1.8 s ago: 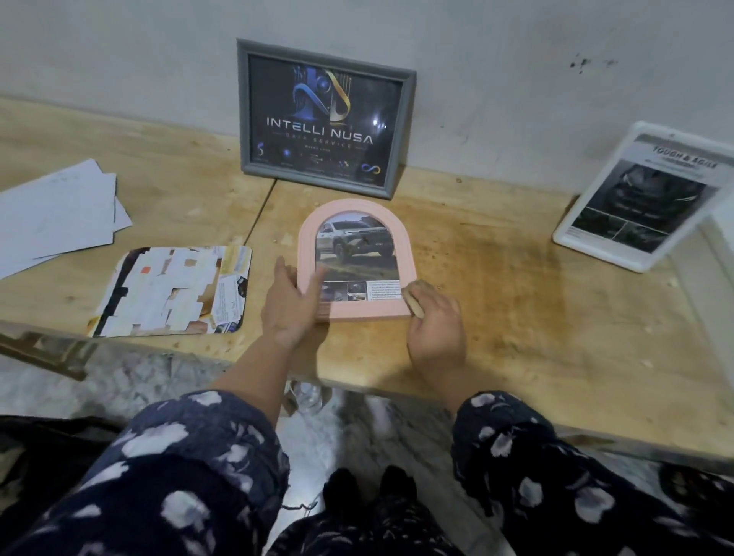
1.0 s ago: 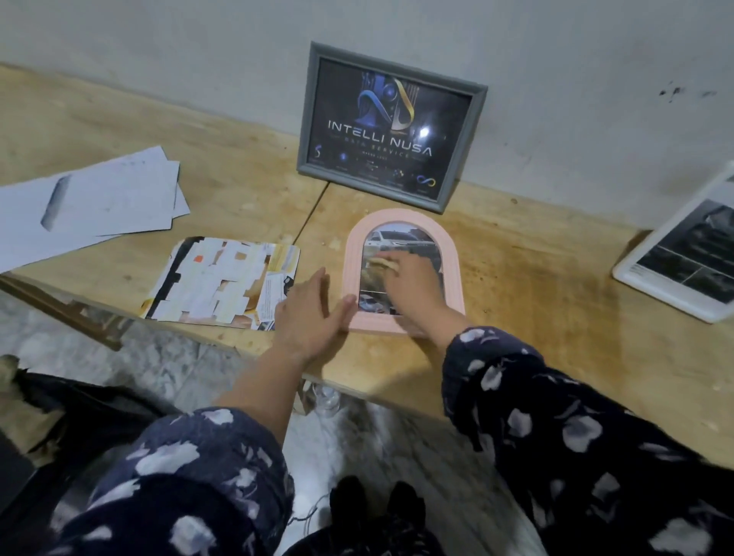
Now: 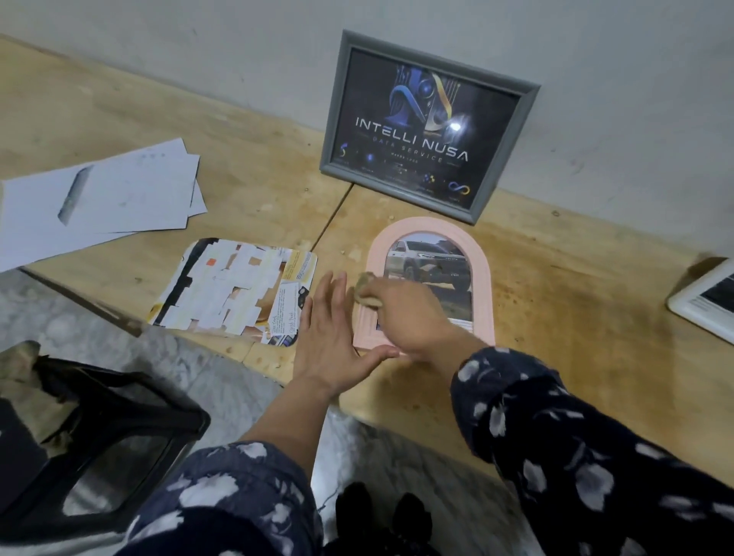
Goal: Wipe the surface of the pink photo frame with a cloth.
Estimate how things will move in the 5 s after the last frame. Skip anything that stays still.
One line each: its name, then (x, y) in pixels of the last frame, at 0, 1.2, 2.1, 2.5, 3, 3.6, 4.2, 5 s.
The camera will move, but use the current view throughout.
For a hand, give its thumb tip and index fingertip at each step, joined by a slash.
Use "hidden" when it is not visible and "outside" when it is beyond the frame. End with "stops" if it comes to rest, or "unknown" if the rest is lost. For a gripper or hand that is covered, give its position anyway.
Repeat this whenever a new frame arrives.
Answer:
tan cloth: (367, 291) (398, 325) (430, 318) (439, 254) (450, 317) (452, 283) (441, 324) (477, 321)
left hand: (398, 343)/(340, 270) (398, 348)/(380, 286) (403, 347)/(388, 308) (402, 347)/(387, 308) (403, 349)/(388, 308) (404, 350)/(388, 310) (405, 349)/(388, 310) (392, 312)/(360, 270)
right hand: (386, 306)/(359, 291) (407, 329)/(386, 318) (442, 314)/(421, 324) (457, 270)/(432, 254) (465, 317)/(439, 321) (466, 297)/(458, 288) (456, 332)/(451, 330) (491, 306)/(477, 299)

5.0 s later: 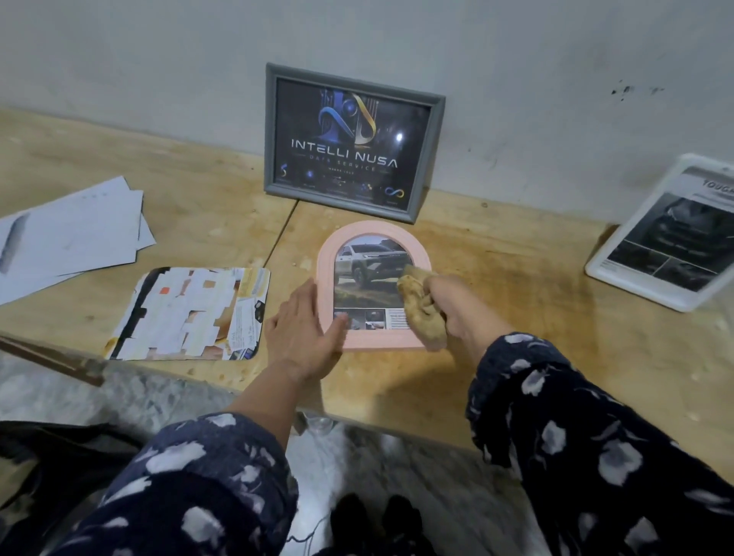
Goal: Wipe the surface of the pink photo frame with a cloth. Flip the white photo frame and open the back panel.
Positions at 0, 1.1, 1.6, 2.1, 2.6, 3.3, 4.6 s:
pink arched photo frame: (374, 284) (160, 201) (188, 165) (390, 127) (528, 158) (520, 171) (522, 170)
tan cloth: (421, 307) (292, 247) (280, 244) stops
white photo frame: (670, 233) (670, 233) (670, 233) (670, 233) (670, 233) (670, 233) (644, 198)
car advertisement paper: (672, 233) (672, 233) (672, 233) (672, 233) (672, 233) (672, 233) (621, 203)
left hand: (343, 311)/(310, 278) (47, 225)/(64, 213) (90, 171)/(110, 165) (309, 118)/(316, 110) (469, 156)/(466, 144) (494, 188)/(468, 163) (600, 206)/(565, 196)
right hand: (430, 292)/(418, 288) (294, 226)/(293, 216) (282, 165)/(266, 167) (459, 153)/(462, 129) (572, 201)/(589, 165) (553, 225)/(562, 199) (718, 248)/(705, 234)

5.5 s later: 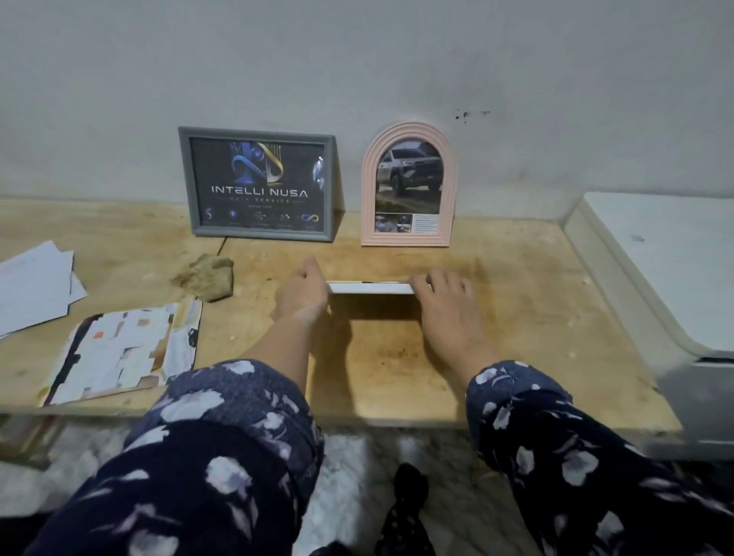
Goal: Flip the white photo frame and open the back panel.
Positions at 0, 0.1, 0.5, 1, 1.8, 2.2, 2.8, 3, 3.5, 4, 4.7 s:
white photo frame: (372, 288) (375, 305) (379, 323) stops
brown back panel with stand: hidden (377, 295) (378, 321) (372, 318) (357, 321) (364, 317) (374, 314) (373, 313) (379, 316) (379, 314) (425, 287)
left hand: (303, 253)/(317, 277) (312, 271)/(317, 289) (339, 324)/(318, 315) (364, 351)/(319, 310) (360, 347)/(316, 304) (363, 352)/(314, 311) (363, 354)/(313, 318) (363, 356)/(309, 320) (363, 353)/(310, 316) (363, 354)/(313, 317) (390, 309)/(360, 280)
right hand: (439, 308)/(419, 284) (435, 332)/(414, 305) (394, 347)/(394, 340) (358, 296)/(340, 284) (341, 291)/(322, 290) (328, 286)/(317, 284) (367, 284)/(363, 277) (361, 291)/(355, 270) (408, 294)/(398, 272) (425, 289)/(404, 268) (477, 278)/(503, 252)

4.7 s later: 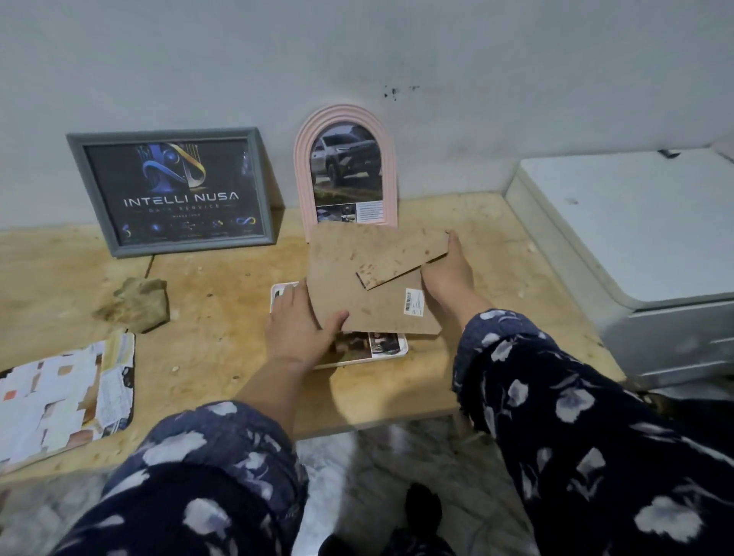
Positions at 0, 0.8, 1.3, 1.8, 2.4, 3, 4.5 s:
brown back panel with stand: (377, 277) (474, 305) (487, 302) stops
car advertisement paper: (356, 343) (356, 343) (356, 343) (342, 315) (319, 280) (80, 316) outside
left hand: (344, 307)/(308, 280) (457, 323)/(423, 294) (338, 305)/(304, 287) (316, 322)/(290, 299) (261, 282)/(234, 265) outside outside
right hand: (428, 261)/(452, 230) (519, 308)/(515, 281) (396, 292)/(394, 271) (375, 305)/(379, 281) (365, 250)/(369, 235) (136, 279)/(103, 269) (80, 395)/(105, 330)

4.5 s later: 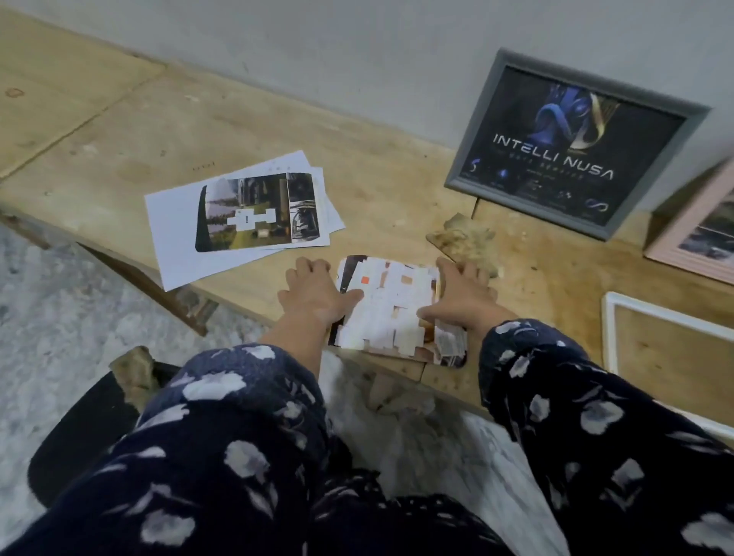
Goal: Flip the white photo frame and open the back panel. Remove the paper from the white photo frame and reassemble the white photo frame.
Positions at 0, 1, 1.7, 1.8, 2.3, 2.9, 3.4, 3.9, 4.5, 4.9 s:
brown back panel with stand: outside outside outside outside outside outside outside (696, 348) (659, 346) (646, 353)
printed paper with white patches on its back: (392, 308) (522, 264) (680, 362) (680, 364) (687, 367) (678, 366) (678, 366) hidden hidden hidden
left hand: (361, 289)/(326, 267) (459, 243)/(468, 240) (643, 381)/(631, 339) (648, 386)/(634, 344) (680, 386)/(669, 348) outside outside (716, 404)/(670, 332) (659, 395)/(630, 335) (651, 405)/(617, 355)
right hand: (418, 313)/(440, 261) (588, 289)/(605, 268) outside outside outside outside outside outside outside outside

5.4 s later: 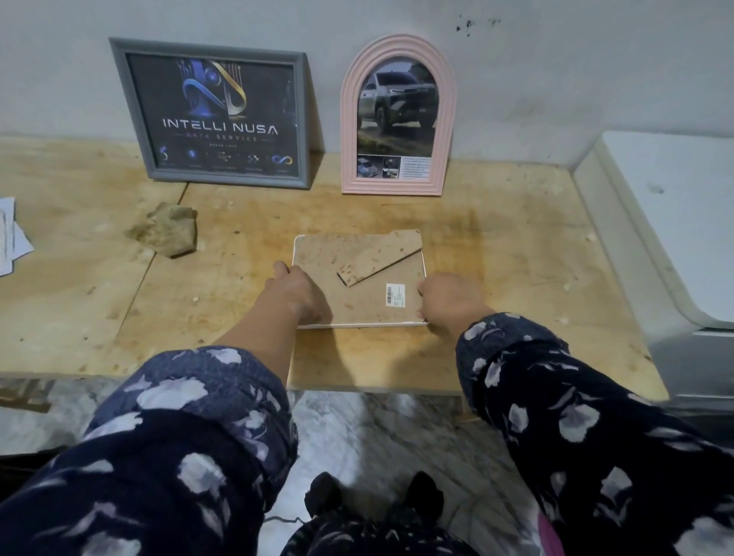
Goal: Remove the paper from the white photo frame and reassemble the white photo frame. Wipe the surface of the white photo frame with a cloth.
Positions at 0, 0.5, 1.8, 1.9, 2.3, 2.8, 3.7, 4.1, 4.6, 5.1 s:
tan cloth: (165, 229) (165, 229) (165, 229) (165, 229) (165, 229) (165, 229) (166, 234) (166, 236) (206, 228) (278, 204)
white photo frame: (359, 282) (359, 282) (359, 282) (359, 282) (359, 282) (364, 280) (170, 218) (61, 284) (133, 285) (219, 262)
printed paper with white patches on its back: hidden hidden hidden hidden hidden hidden (151, 217) (45, 281) (119, 280) (208, 257)
left hand: (321, 312)/(295, 281) (331, 315)/(333, 262) (361, 308)/(336, 236) (358, 307)/(326, 237) (349, 294)/(319, 246) (282, 249)/(274, 242) (82, 242)/(122, 252) outside (39, 298)/(67, 311) (141, 251)/(172, 263)
right hand: (427, 305)/(430, 303) (422, 311)/(409, 258) (409, 292)/(369, 241) (410, 293)/(369, 241) (387, 300)/(367, 262) (357, 325)/(353, 321) (194, 171)/(181, 181) (151, 218)/(136, 218) (203, 223)/(194, 216) (265, 192)/(255, 187)

